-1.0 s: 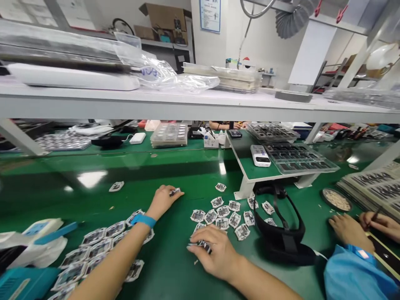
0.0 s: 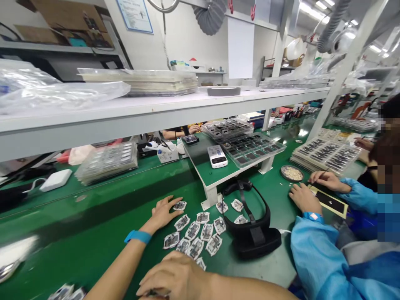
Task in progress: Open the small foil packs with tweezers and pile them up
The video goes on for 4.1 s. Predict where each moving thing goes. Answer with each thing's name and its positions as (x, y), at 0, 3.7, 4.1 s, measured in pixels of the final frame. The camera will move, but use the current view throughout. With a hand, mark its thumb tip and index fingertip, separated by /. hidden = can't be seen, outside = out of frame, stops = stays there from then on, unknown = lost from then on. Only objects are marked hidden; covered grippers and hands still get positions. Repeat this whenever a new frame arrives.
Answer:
small silver foil pack: (241, 221) (230, 215) hidden
right hand: outside/(137, 298) (229, 212)/(237, 207) unknown

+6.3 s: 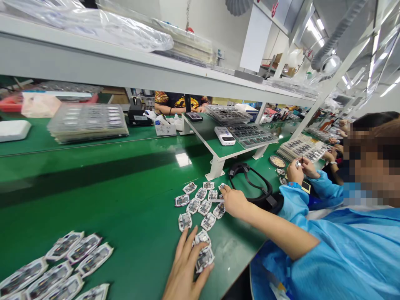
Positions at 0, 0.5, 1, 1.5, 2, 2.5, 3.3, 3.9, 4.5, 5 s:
metal tweezers: hidden hidden hidden hidden (198, 181) (188, 210) (187, 219) (186, 212) (187, 209) (187, 208)
small silver foil pack: (204, 258) (238, 235) (205, 246) (222, 249) (195, 241) (163, 235) (166, 240) (162, 239) stops
small silver foil pack: (182, 200) (182, 200) (190, 209) (208, 207) hidden hidden hidden hidden hidden hidden
small silver foil pack: (190, 188) (189, 188) (199, 190) (210, 193) hidden hidden hidden hidden hidden hidden
small silver foil pack: (185, 221) (185, 221) (185, 221) (217, 222) hidden hidden hidden hidden hidden hidden
small silver foil pack: (201, 239) (213, 234) (224, 228) (224, 228) hidden hidden hidden hidden hidden hidden
left hand: (205, 261)/(208, 247) (235, 239)/(238, 221) (206, 248)/(208, 238) (222, 250)/(226, 238) (202, 243)/(201, 231) (162, 233)/(168, 223) (171, 236)/(173, 232) (161, 231)/(167, 229) (162, 235)/(167, 229) (164, 239)/(169, 230)
right hand: (225, 200)/(221, 189) (202, 193)/(192, 186) (196, 211)/(183, 207) (219, 191)/(209, 184) (193, 182)/(186, 191) (191, 194)/(184, 211) (167, 233)/(171, 231) (171, 224)/(175, 221) (171, 219)/(178, 217) (172, 215)/(179, 216)

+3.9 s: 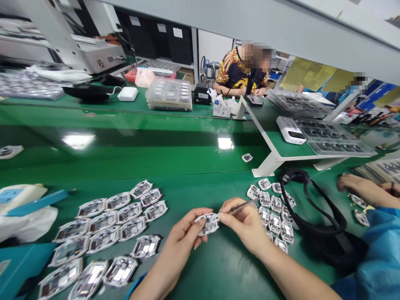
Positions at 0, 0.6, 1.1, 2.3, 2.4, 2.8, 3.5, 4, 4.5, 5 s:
left hand: (208, 216)/(211, 213) (208, 219)/(211, 213) (209, 224)/(213, 215) (211, 218)/(211, 212) (212, 216)/(212, 212) (207, 216)/(211, 212) (208, 221)/(214, 216) (210, 223)/(214, 217) stops
right hand: (220, 216)/(224, 214) (221, 210)/(226, 208) (223, 207)/(226, 207) (220, 213)/(222, 214) stops

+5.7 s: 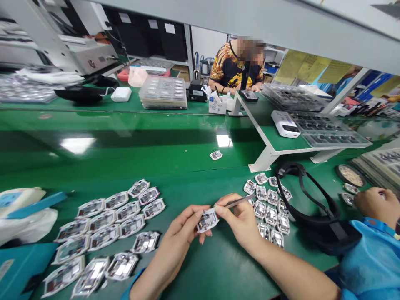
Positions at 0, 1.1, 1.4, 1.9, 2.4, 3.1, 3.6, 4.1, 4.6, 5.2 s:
metal tweezers: (236, 202) (234, 207) (233, 209) (233, 211) (234, 210) (234, 208) (229, 220) (232, 217) (239, 197) (232, 200)
small silver foil pack: (208, 220) (202, 224) (202, 223) (202, 224) (205, 221) (210, 216) (180, 159) (176, 159) (168, 158) (168, 158)
small silver foil pack: (216, 155) (216, 155) (216, 155) (216, 155) (216, 155) (216, 155) (216, 155) (213, 153) (239, 209) (201, 217)
left hand: (208, 209)/(211, 211) (206, 212)/(209, 218) (209, 212)/(209, 219) (207, 213)/(208, 219) (207, 215)/(210, 214) (215, 223)/(210, 206) (190, 161)/(183, 158) (200, 160)/(195, 156) (211, 209)/(208, 197) (205, 212)/(207, 207)
right hand: (216, 206)/(219, 206) (215, 214)/(216, 214) (213, 216)/(215, 214) (213, 216)/(213, 216) (215, 214)/(216, 214) (215, 209)/(216, 209) (210, 222)/(214, 223) (214, 219)/(215, 219) (224, 198)/(225, 199) (216, 205)/(218, 206)

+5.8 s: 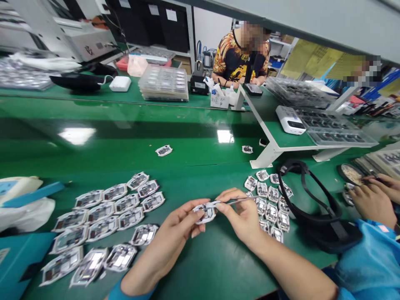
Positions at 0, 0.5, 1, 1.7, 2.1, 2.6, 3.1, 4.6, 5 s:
left hand: (208, 208)/(211, 202) (211, 207)/(210, 203) (211, 212)/(210, 204) (212, 215)/(209, 204) (212, 215)/(210, 204) (211, 215)/(210, 204) (209, 215)/(208, 204) (205, 208)/(210, 204) (208, 211)/(211, 206)

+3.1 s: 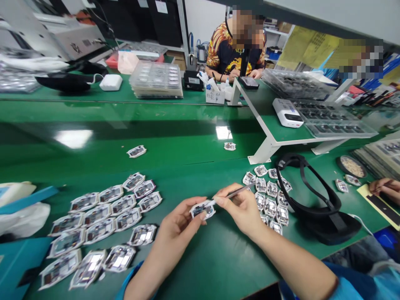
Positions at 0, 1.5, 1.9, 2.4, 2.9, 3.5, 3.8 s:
left hand: (206, 213)/(205, 202) (202, 206)/(207, 202) (205, 209)/(209, 204) (207, 213)/(210, 204) (206, 211)/(210, 203) (200, 204)/(207, 204) (204, 203)/(206, 207)
right hand: (215, 199)/(219, 198) (213, 199)/(215, 201) (213, 199)/(215, 201) (213, 200)/(216, 200) (213, 200)/(215, 201) (212, 201)/(214, 198) (211, 204)/(212, 203)

